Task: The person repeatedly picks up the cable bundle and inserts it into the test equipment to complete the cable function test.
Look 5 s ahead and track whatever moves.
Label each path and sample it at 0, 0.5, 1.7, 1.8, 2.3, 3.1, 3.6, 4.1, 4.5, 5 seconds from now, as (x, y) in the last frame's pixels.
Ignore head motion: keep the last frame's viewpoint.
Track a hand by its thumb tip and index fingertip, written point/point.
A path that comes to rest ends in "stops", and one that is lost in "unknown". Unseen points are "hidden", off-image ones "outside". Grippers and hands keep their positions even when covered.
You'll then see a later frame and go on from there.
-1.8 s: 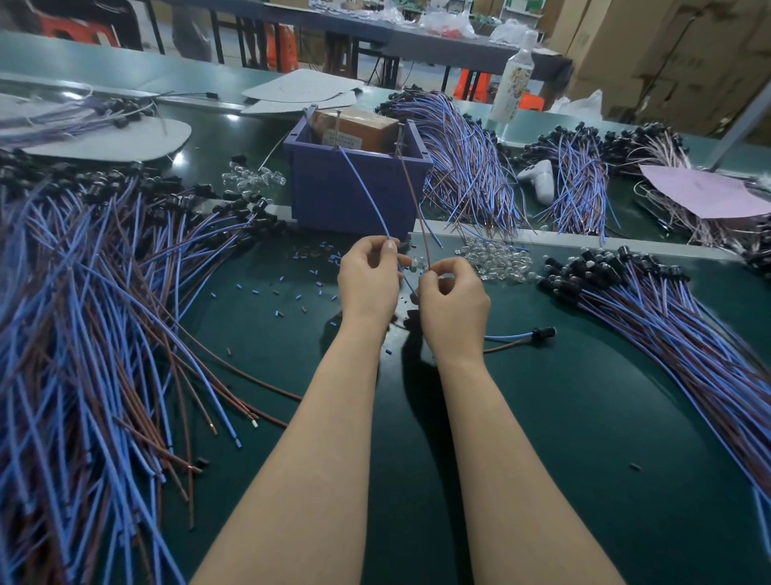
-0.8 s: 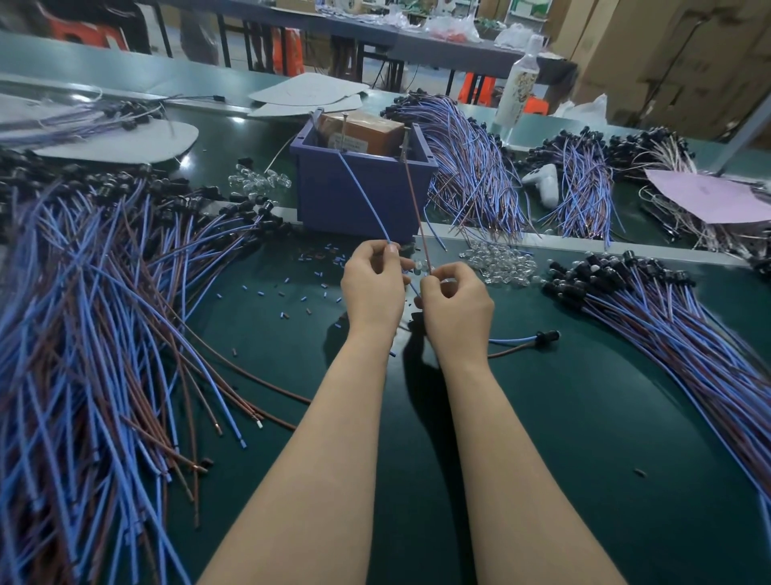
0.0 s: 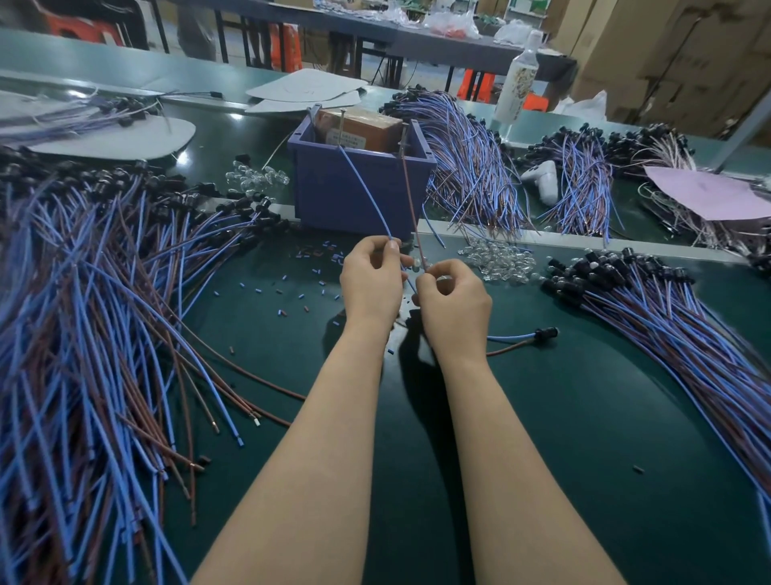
blue and brown cable with black socket: (412, 288) (406, 293) (317, 318) (312, 321) (307, 320) (292, 333) (308, 308) (311, 279) (317, 280) (318, 302)
small clear bulb: (561, 332) (561, 332) (459, 269) (457, 269) (455, 268) (492, 273) hidden hidden hidden hidden
small clear bulb: hidden hidden hidden hidden hidden hidden (465, 274) (446, 242) (448, 253) (463, 256)
left hand: (390, 243)/(400, 243) (397, 233)/(413, 243) (445, 266)/(453, 272) (438, 269)/(446, 275) (439, 268)/(441, 272) (396, 244)/(393, 241) (412, 248)/(422, 238) (418, 255)/(435, 244) (424, 262)/(442, 251) (444, 260)/(447, 263)
right hand: (424, 274)/(420, 279) (413, 276)/(406, 274) (457, 260)/(452, 262) (453, 259)/(444, 269) (449, 254)/(444, 266) (490, 274)/(484, 266) (461, 273)/(461, 271) (443, 248)/(434, 233) (445, 257)/(438, 253) (455, 255)/(452, 247)

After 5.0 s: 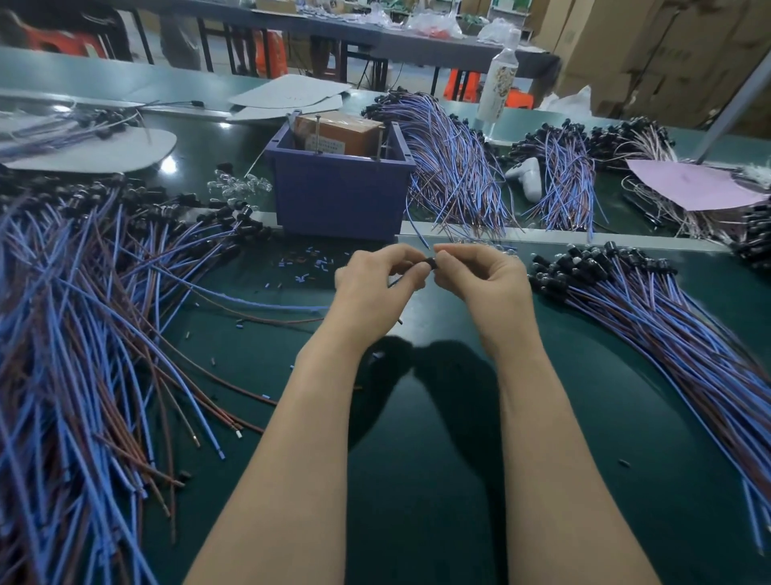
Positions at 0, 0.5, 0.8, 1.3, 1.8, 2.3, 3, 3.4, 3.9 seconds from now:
blue and brown cable with black socket: (301, 310) (302, 325) (300, 310) (387, 277) (412, 279) (390, 266) (396, 285) (398, 294) (394, 292)
small clear bulb: (436, 259) (429, 266) (431, 259) (467, 281) (507, 307) (552, 336) stops
left hand: (426, 262)/(430, 266) (420, 272)/(416, 281) (435, 259)/(434, 255) (451, 261)/(459, 318) (364, 224)/(376, 225) (380, 242)/(385, 244) (371, 240)/(376, 243) (369, 253)/(375, 244) (363, 247)/(346, 208)
right hand: (437, 257)/(434, 249) (428, 265)/(427, 267) (431, 256)/(428, 255) (534, 263)/(528, 271) (535, 247)/(530, 225) (388, 263)/(381, 264) (400, 260)/(394, 264) (413, 258)/(407, 259) (402, 259)/(396, 256)

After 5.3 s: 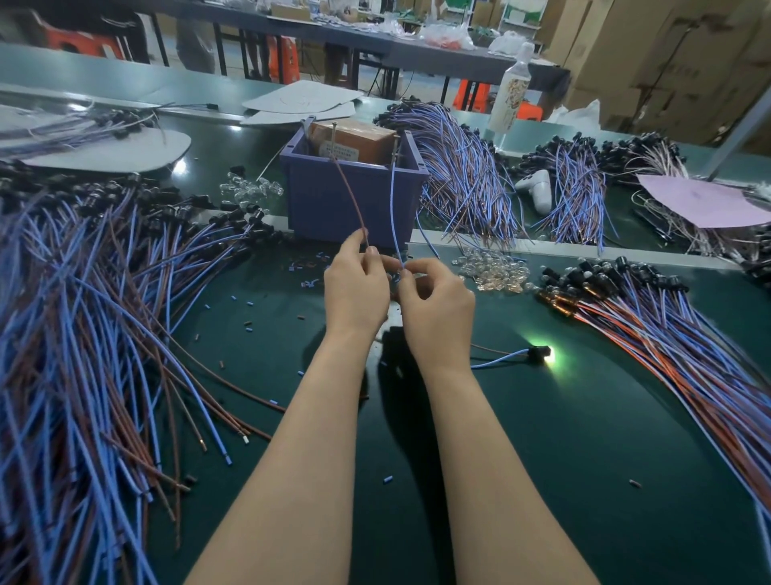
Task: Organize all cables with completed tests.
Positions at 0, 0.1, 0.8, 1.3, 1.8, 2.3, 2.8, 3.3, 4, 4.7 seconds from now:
blue and brown cable with black socket: (398, 289) (397, 270) outside (731, 370) hidden hidden hidden hidden hidden hidden
blue and brown cable with black socket: hidden hidden hidden hidden hidden hidden (218, 225) (416, 251) (480, 327) (487, 331)
left hand: (372, 244)/(380, 227) (386, 237)/(408, 241) (650, 241)/(685, 254) (700, 342)/(678, 325) (470, 203)/(483, 192) (89, 226)/(79, 210) (179, 198)/(186, 190) (369, 224)/(375, 228) (352, 249)/(304, 245) (342, 242)/(363, 240)
right hand: (405, 270)/(399, 268) (402, 269)/(392, 266) outside (736, 383)/(726, 370) (522, 265)/(522, 250) (204, 267)/(189, 232) (227, 232)/(225, 234) (484, 275)/(475, 294) (419, 266)/(422, 302) (393, 268)/(387, 290)

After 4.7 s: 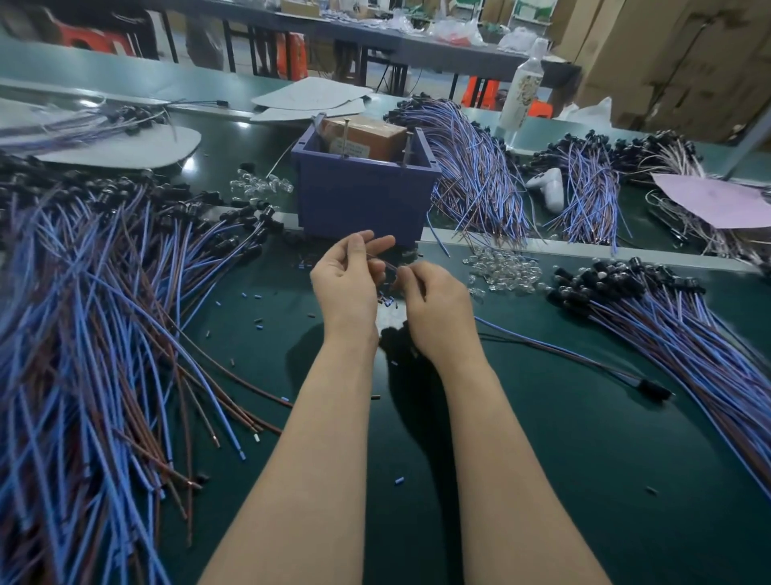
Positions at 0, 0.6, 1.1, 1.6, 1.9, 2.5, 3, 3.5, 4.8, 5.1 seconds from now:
blue and brown cable with black socket: (500, 330) (492, 331) (494, 333) (512, 336) (505, 335) (403, 275) (419, 294) (411, 299) (407, 295) (411, 288)
left hand: (353, 238)/(375, 236) (327, 257)/(338, 246) (322, 255)/(326, 241) (341, 247)/(337, 227) (378, 239)/(386, 241) (348, 233)/(357, 231) (377, 251)/(385, 255) (388, 259)/(397, 257) (390, 260)/(401, 259) (401, 255)/(412, 256)
right hand: (404, 265)/(398, 287) (384, 272)/(382, 297) (381, 274)/(379, 302) (424, 260)/(410, 283) (415, 263)/(402, 283) (412, 271)/(406, 275) (446, 267)/(441, 251) (424, 278)/(419, 266) (423, 280)/(417, 277) (424, 274)/(413, 275)

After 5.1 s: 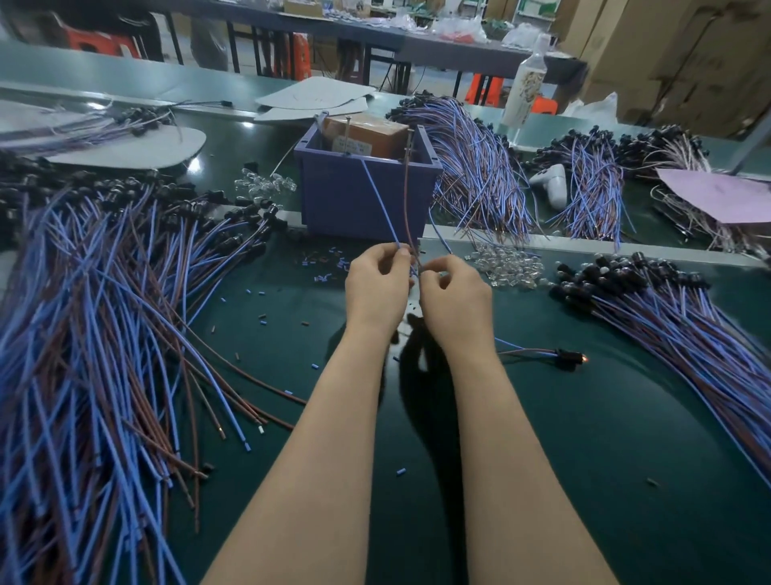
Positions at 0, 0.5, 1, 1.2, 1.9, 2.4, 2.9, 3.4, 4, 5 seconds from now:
blue and brown cable with black socket: (414, 283) (700, 194) outside (767, 384) hidden hidden hidden hidden hidden hidden
blue and brown cable with black socket: hidden hidden hidden hidden hidden hidden (329, 179) (454, 234) (416, 277) (500, 326)
left hand: (403, 250)/(414, 251) (731, 115)/(700, 121) (737, 321)/(728, 309) (711, 337)/(692, 310) (343, 199)/(354, 179) (160, 196)/(150, 172) (286, 138)/(302, 153) (416, 209)/(441, 223) (347, 231)/(374, 241) (355, 227)/(333, 210)
right hand: (427, 269)/(416, 270) (628, 217)/(619, 251) outside/(755, 367) (720, 366)/(712, 351) (369, 256)/(362, 249) (211, 272)/(201, 290) (356, 166)/(349, 171) (572, 247)/(556, 269) (425, 266)/(426, 300) (439, 254)/(426, 254)

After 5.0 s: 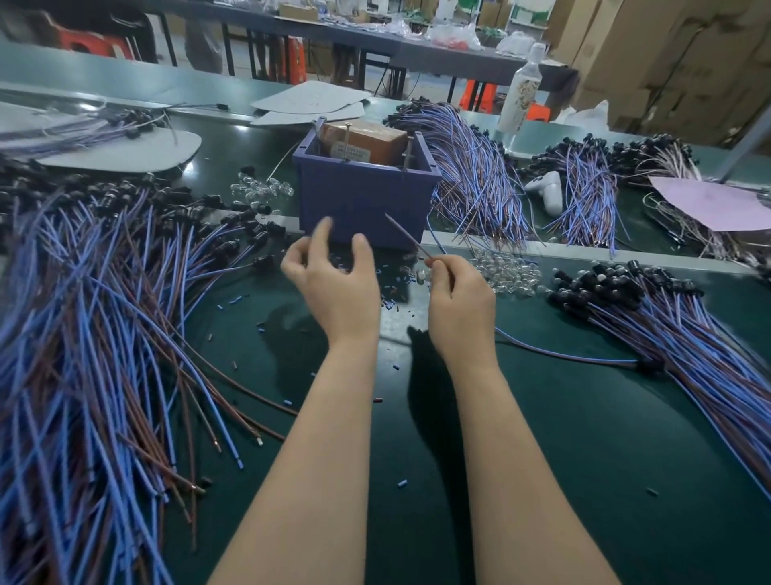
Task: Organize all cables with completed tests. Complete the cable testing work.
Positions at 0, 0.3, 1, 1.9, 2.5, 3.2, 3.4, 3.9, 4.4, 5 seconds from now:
blue and brown cable with black socket: (500, 334) (492, 335) (419, 284) (406, 280) stops
left hand: (355, 234)/(333, 216) (401, 243)/(412, 252) (415, 259)/(417, 262) (381, 249)/(396, 247) (382, 246)/(397, 246) (385, 248)/(396, 251) (383, 250)/(394, 251) (383, 250)/(396, 252) stops
right hand: (439, 262)/(427, 262) (417, 266)/(415, 270) (419, 271)/(417, 279) (409, 283)/(407, 262) (405, 285)/(402, 266) (407, 284)/(401, 266) (405, 286)/(399, 268) (405, 283)/(399, 267) (404, 282)/(396, 265) (407, 281)/(396, 262)

